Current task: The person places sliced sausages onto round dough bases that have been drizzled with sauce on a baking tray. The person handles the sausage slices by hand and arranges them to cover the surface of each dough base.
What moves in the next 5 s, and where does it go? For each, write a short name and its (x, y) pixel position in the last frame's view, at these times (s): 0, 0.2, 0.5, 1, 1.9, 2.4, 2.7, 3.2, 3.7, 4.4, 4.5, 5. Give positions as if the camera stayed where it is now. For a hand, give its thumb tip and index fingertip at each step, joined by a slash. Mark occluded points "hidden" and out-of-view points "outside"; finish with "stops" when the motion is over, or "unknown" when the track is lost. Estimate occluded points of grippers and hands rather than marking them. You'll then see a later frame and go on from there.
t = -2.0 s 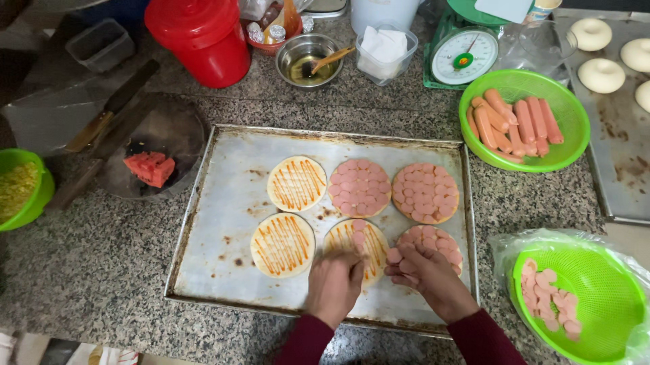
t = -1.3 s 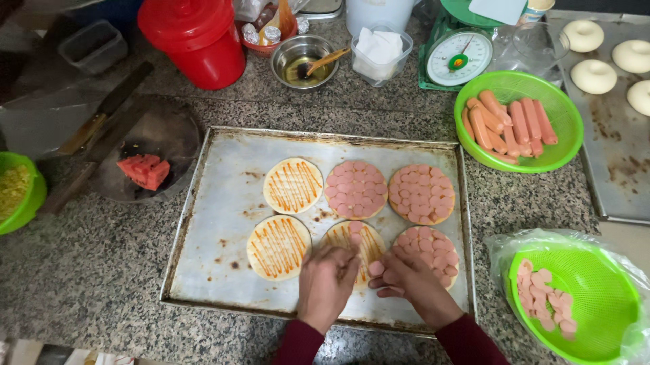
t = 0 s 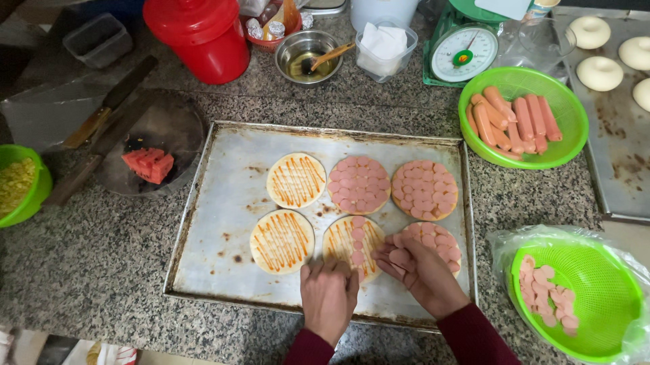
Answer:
handful of sausage slices: (397, 259) (389, 252) (382, 248) (381, 245) (368, 249) (385, 241) (382, 242) (382, 246) (358, 249) (368, 244) (367, 241) (361, 244)
left hand: (356, 272)/(348, 280) (371, 268)/(374, 265) (384, 265)/(375, 259) (383, 262)/(381, 255) (338, 235)/(339, 235) (345, 217)/(345, 207) (347, 222)/(343, 211) (352, 214)/(349, 200) (331, 232)/(330, 235) (335, 230)/(329, 230) (335, 231)/(328, 231) (354, 235)/(355, 223)
right hand: (400, 238)/(387, 244) (395, 235)/(378, 236) (380, 231)/(365, 233) (380, 228)/(368, 232) (371, 241)/(365, 239) (389, 228)/(378, 235) (388, 227)/(376, 236) (383, 227)/(362, 239) (361, 254)/(347, 245) (365, 240)/(354, 238) (365, 237)/(357, 240) (365, 230)/(352, 239)

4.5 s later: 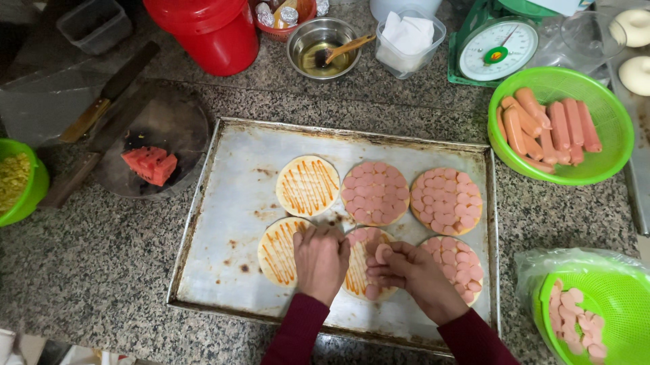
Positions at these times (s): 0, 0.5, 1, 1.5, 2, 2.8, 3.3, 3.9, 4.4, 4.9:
handful of sausage slices: (383, 255) (376, 259) (380, 251) (380, 252) (373, 257) (392, 266) (376, 267) (373, 265) (381, 265) (380, 263)
left hand: (348, 242)/(341, 241) (372, 253)/(372, 239) (329, 246)/(323, 261) (340, 250)/(335, 257) (343, 244)/(333, 263) (344, 261)/(337, 262) (359, 266)/(353, 240) (367, 279)/(362, 275) (328, 271)/(327, 275) (343, 275)/(336, 285)
right hand: (381, 252)/(371, 252) (382, 244)/(367, 253) (380, 248)/(379, 246) (379, 249)/(373, 246) (375, 255)/(371, 251) (394, 247)/(383, 262) (381, 260)/(376, 253) (377, 260)/(372, 252) (380, 261)/(370, 252) (380, 264)/(374, 259)

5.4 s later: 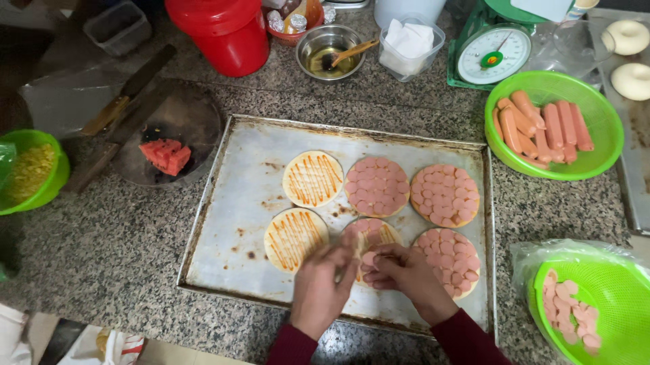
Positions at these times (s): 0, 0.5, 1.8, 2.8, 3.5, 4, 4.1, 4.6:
handful of sausage slices: (371, 261) (390, 258) (381, 257) (395, 247) (384, 249) hidden hidden hidden
left hand: (357, 260)/(358, 256) (355, 272)/(353, 284) (378, 266)/(375, 263) (360, 235)/(357, 235) (384, 249)/(383, 243) (365, 251)/(367, 252) (364, 250)/(359, 251) (362, 248)/(357, 231)
right hand: (375, 260)/(370, 257) (389, 253)/(381, 246) (382, 251)/(376, 253) (404, 241)/(399, 248) (397, 243)/(385, 246) (402, 243)/(390, 250) stops

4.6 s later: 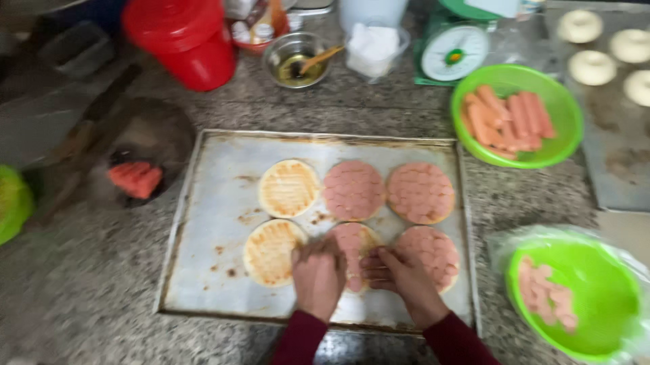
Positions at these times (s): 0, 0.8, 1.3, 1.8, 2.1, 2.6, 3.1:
round pink sausage slice: hidden hidden (553, 276) (441, 299) (387, 299) (356, 273) (357, 278)
left hand: (342, 255)/(336, 237) (448, 308)/(439, 307) (471, 320)/(460, 318) (443, 305)/(438, 318) (386, 305)/(385, 311) (351, 281)/(352, 286) (350, 275)/(360, 272)
right hand: (380, 251)/(369, 258) (559, 293)/(567, 304) (560, 277)/(555, 274) (439, 296)/(433, 293) (389, 302)/(387, 299) (360, 278)/(358, 275) (380, 267)/(385, 274)

